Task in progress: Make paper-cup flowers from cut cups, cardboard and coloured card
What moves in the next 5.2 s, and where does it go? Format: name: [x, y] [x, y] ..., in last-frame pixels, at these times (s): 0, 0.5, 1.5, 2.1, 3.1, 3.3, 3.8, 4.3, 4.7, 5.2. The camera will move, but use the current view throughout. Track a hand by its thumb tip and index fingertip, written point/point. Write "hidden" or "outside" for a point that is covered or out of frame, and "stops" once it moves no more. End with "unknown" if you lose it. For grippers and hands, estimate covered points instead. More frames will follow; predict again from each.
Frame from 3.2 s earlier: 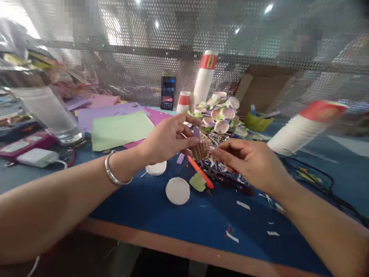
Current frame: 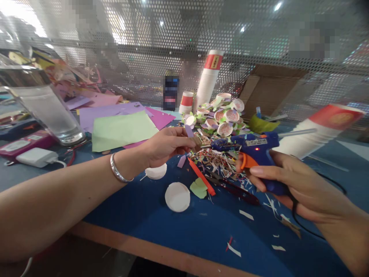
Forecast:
brown cardboard piece with purple tab: [194, 139] [195, 141] [196, 141] [195, 140] [195, 136] [195, 136] [194, 137] [193, 135] [188, 129] [180, 124]
blue hot glue gun: [257, 148] [257, 151] [256, 153] [256, 154] [278, 141] [286, 138] [285, 148] [271, 161] [267, 162] [260, 163]
left hand: [198, 144]/[196, 142] [196, 145]/[195, 143] [197, 146]/[195, 143] [197, 144]/[195, 142] [196, 139]/[197, 139] [196, 140]/[198, 138] [200, 141]/[196, 138] [192, 138]/[191, 134] [190, 133]/[185, 128] [180, 125]/[175, 120]
right hand: [243, 164]/[250, 175] [237, 164]/[256, 190] [237, 165]/[257, 186] [237, 166]/[259, 186] [264, 143]/[265, 153] [264, 143]/[271, 156] [271, 154]/[282, 167] [263, 167]/[282, 178] [204, 158]/[209, 162] [181, 163]/[183, 160]

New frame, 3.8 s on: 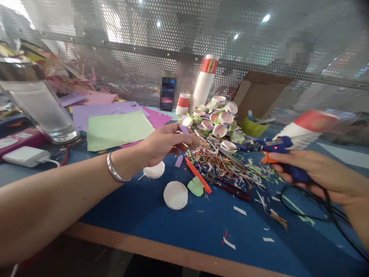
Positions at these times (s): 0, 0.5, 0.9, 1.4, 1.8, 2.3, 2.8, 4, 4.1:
brown cardboard piece with purple tab: [193, 137] [191, 135] [186, 130] [178, 124] [179, 125] [189, 132] [188, 134] stops
blue hot glue gun: [274, 148] [262, 161] [258, 163] [251, 169] stops
small purple card strip: [179, 161] [179, 161] [179, 161] [177, 163] [181, 157] [195, 139] stops
left hand: [198, 141]/[194, 138] [190, 138]/[189, 134] [188, 133]/[183, 128] [179, 125]/[173, 121] [181, 127]/[180, 126] [193, 135]/[188, 131] [198, 139]/[188, 131] [199, 142]/[191, 133] [199, 142]/[191, 132]
right hand: [262, 154]/[272, 166] [255, 166]/[271, 176] [201, 158]/[206, 161] [179, 162]/[180, 160] [181, 159]/[187, 158] [196, 137]/[202, 143] [195, 139]/[201, 144] [194, 142]/[198, 142] [193, 142]/[198, 142]

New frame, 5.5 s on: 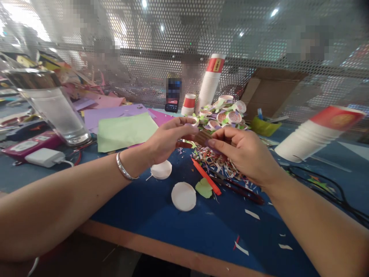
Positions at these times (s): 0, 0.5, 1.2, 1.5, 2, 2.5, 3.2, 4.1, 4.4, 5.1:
brown cardboard piece with purple tab: [201, 137] [193, 160] [183, 193] [183, 195] [183, 195] [194, 169] [187, 152] [178, 127] stops
small purple card strip: [208, 143] [207, 167] [200, 197] [200, 198] [200, 198] [209, 173] [200, 151] [186, 123] stops
white paper cup bottom: [183, 196] [183, 196] [183, 196] [183, 196] [186, 198] [196, 174] [190, 155] [180, 131] stops
white paper cup bottom: [161, 169] [161, 169] [161, 169] [161, 169] [161, 169] [161, 169] [161, 169] [160, 173] [172, 189] [168, 214]
left hand: [197, 128]/[196, 124] [178, 123]/[176, 125] [183, 137]/[189, 137] [186, 144]/[194, 138] [187, 136]/[191, 134] [201, 137]/[196, 147] [191, 151]/[198, 145] [178, 128]/[182, 124] stops
right hand: [204, 143]/[208, 145] [199, 165]/[204, 166] [188, 188]/[190, 193] [193, 183]/[202, 193] [185, 207]/[187, 190] [197, 180]/[195, 166] [207, 152]/[210, 147] [168, 180]/[166, 184] [182, 167]/[185, 173] [169, 222]/[175, 206]

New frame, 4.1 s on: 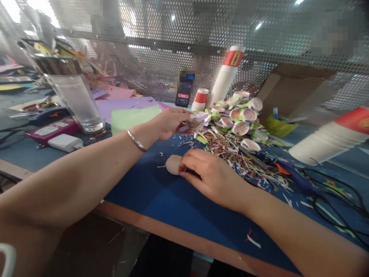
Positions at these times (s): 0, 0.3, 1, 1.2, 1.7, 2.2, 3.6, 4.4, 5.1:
brown cardboard piece with purple tab: [193, 121] [193, 122] [192, 122] [192, 122] [191, 122] [191, 121] [199, 150] [206, 145] [214, 135]
white paper cup bottom: [196, 125] [195, 126] [195, 125] [194, 125] [194, 125] [194, 124] [202, 154] [209, 152] [215, 143]
white paper cup bottom: [175, 165] [188, 180] [185, 203] [185, 203] [185, 198] [190, 185] [213, 153] [218, 147] [224, 140]
left hand: [193, 121]/[197, 118] [192, 121]/[197, 120] [191, 121]/[196, 118] [192, 121]/[198, 118] [191, 120]/[196, 117] [191, 119]/[195, 116] [208, 136]/[211, 145] [205, 144]/[215, 141] [215, 137]/[218, 133]
right hand: [183, 171]/[180, 175] [198, 160]/[200, 166] [186, 210]/[190, 197] [183, 228]/[188, 203] [190, 210]/[197, 200] [193, 190]/[198, 192] [213, 159]/[207, 145] [218, 156]/[213, 140] [224, 148]/[222, 134]

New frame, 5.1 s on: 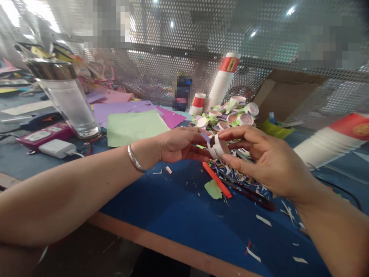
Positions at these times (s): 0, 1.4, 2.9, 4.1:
white paper cup bottom: [212, 150] [216, 148] [217, 136] [219, 134]
left hand: [211, 143]/[215, 139] [218, 152]/[223, 143] [217, 151]/[221, 140] [224, 150]/[219, 138]
right hand: [220, 155]/[218, 141] [224, 155]/[223, 140] [230, 142]/[227, 138] [229, 141]/[235, 135]

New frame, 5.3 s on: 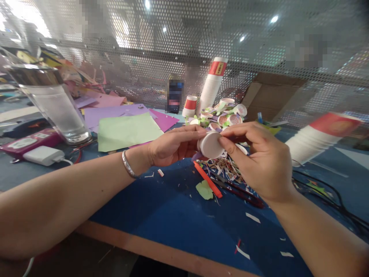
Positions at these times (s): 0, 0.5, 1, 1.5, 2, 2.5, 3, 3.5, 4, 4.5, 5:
white paper cup bottom: [202, 143] [204, 145] [203, 141] [201, 143] [203, 147] [203, 147] [203, 146] [204, 147] [200, 148] [197, 151] [203, 147]
white paper cup bottom: [212, 145] [214, 146] [209, 141] [207, 141] [207, 146] [205, 146] [203, 142] [204, 144] [200, 141] [197, 146] [203, 142]
left hand: [210, 132]/[207, 140] [212, 132]/[214, 140] [205, 130]/[210, 138] [202, 132]/[207, 143] [208, 134]/[208, 140] [207, 133]/[210, 142] [202, 138]/[205, 138] [205, 143]/[207, 140] [200, 143]/[203, 137] [197, 143]/[204, 142] [202, 145]/[207, 139]
right hand: [222, 138]/[221, 138] [222, 138]/[221, 142] [213, 143]/[214, 144] [209, 147]/[211, 151] [210, 147]/[211, 140] [207, 148]/[209, 141] [219, 138]/[220, 132] [218, 138]/[221, 137] [217, 139]/[219, 139] [211, 147]/[205, 145] [213, 146]/[209, 145]

